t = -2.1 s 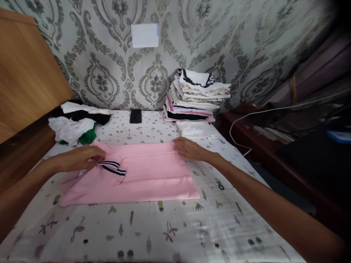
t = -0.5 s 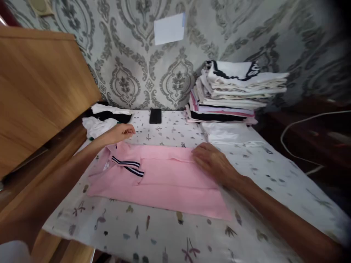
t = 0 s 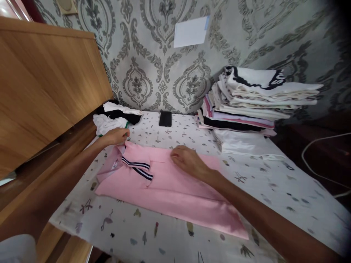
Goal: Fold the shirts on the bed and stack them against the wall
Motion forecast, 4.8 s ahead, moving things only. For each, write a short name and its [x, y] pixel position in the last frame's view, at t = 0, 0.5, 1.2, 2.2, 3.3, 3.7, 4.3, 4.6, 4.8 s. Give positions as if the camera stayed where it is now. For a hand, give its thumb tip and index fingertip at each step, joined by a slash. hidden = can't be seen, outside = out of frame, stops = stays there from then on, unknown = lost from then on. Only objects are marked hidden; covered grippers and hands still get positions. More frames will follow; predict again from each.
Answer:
left hand: [125, 138]/[127, 138] [130, 140]/[130, 139] [127, 143]/[129, 142] [118, 155]/[130, 152] [129, 148]/[131, 151] [129, 144]/[132, 145] [131, 141]/[131, 143] [132, 141]/[133, 142] [143, 144]/[145, 144]
right hand: [173, 156]/[171, 160] [137, 164]/[135, 165] [146, 156]/[139, 158] [149, 154]/[150, 155] [158, 156]/[155, 158] [182, 156]/[180, 156] [208, 156]/[208, 160] [211, 154]/[207, 154] [216, 156]/[212, 154]

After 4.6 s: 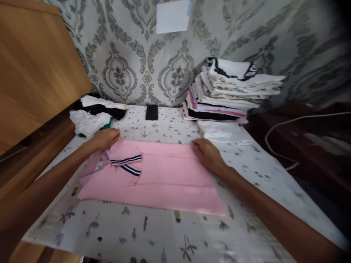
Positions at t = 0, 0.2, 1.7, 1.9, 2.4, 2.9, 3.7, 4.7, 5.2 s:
pink polo shirt: [151, 174] [148, 174] [150, 178] [152, 178] [149, 174] [145, 171] [143, 174] [138, 172] [130, 173]
left hand: [117, 138]/[118, 139] [129, 141]/[131, 140] [129, 153]/[132, 152] [141, 165]/[137, 144] [140, 172]/[136, 149] [199, 167]/[191, 149] [199, 166]/[193, 154] [175, 144]/[187, 145] [150, 145]/[158, 143]
right hand: [195, 145]/[192, 145] [200, 147]/[196, 145] [194, 155]/[192, 158] [179, 156]/[175, 145] [191, 152]/[189, 142] [209, 173]/[212, 172] [197, 167]/[197, 163] [180, 165]/[176, 148] [151, 162]/[150, 146]

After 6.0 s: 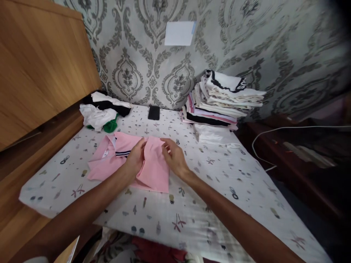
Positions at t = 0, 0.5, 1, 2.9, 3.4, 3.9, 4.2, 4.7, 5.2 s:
pink polo shirt: [133, 161] [135, 161] [136, 160] hidden [118, 160] [108, 160] [111, 160] [116, 159] [117, 159]
left hand: [147, 138]/[155, 139] [154, 141]/[150, 138] [149, 144]/[147, 137] unknown
right hand: [163, 148]/[158, 140] [168, 144]/[163, 134] [141, 184]/[143, 178] unknown

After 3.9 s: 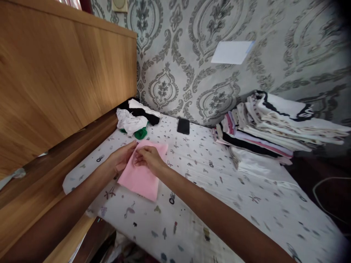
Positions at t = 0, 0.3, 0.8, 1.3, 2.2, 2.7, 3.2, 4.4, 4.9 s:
pink polo shirt: [143, 171] [144, 171] [147, 170] [146, 170] [145, 170] [144, 168] [173, 177] [341, 111] [288, 109]
left hand: [141, 140]/[141, 150] [144, 156]/[142, 147] [139, 155]/[144, 149] [165, 181]/[167, 167] [158, 148]/[157, 143] [155, 148]/[155, 145] [172, 156]/[167, 153] [316, 100]/[313, 86] [284, 101]/[277, 97]
right hand: [137, 151]/[137, 152] [155, 160]/[151, 155] [146, 171]/[151, 156] [147, 149]/[149, 142] [161, 187]/[166, 171] [159, 190]/[162, 185] [208, 178]/[207, 178] outside [331, 95]/[323, 94]

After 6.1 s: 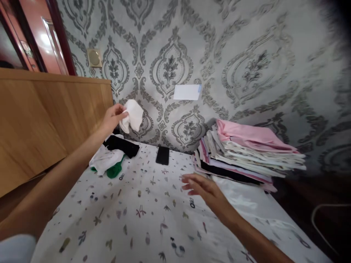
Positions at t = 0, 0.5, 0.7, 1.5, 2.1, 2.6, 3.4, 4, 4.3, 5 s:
white T-shirt with black logo: [132, 116] [152, 241] [152, 238] [136, 232] [150, 231] [140, 225] [151, 226] [198, 157] [162, 236] [160, 235]
left hand: [128, 116]/[124, 115] [146, 225]/[143, 222] [164, 262]/[155, 256] [121, 239]/[115, 231] [96, 198]/[96, 191] [99, 193]/[101, 189] [94, 200]/[93, 193] [114, 146]/[110, 135] unknown
right hand: [187, 180]/[182, 177] [175, 235]/[172, 221] [169, 260]/[169, 233] outside outside outside [211, 254]/[217, 258] unknown

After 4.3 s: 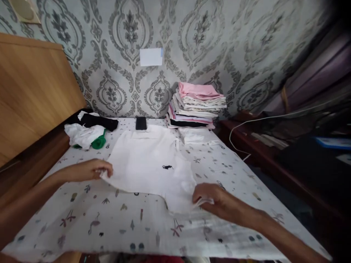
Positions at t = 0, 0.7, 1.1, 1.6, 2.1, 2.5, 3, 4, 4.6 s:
white T-shirt with black logo: [149, 164] [149, 171] [147, 169] [145, 170] [148, 167] [149, 165] [148, 165] [143, 163] [147, 164]
right hand: [199, 200]/[196, 207] [156, 153]/[151, 149] [170, 134]/[167, 133] [166, 124]/[164, 123] [161, 153]/[158, 145] [152, 177]/[148, 167] [127, 152]/[122, 152] [119, 133]/[117, 131] [143, 209]/[137, 205]

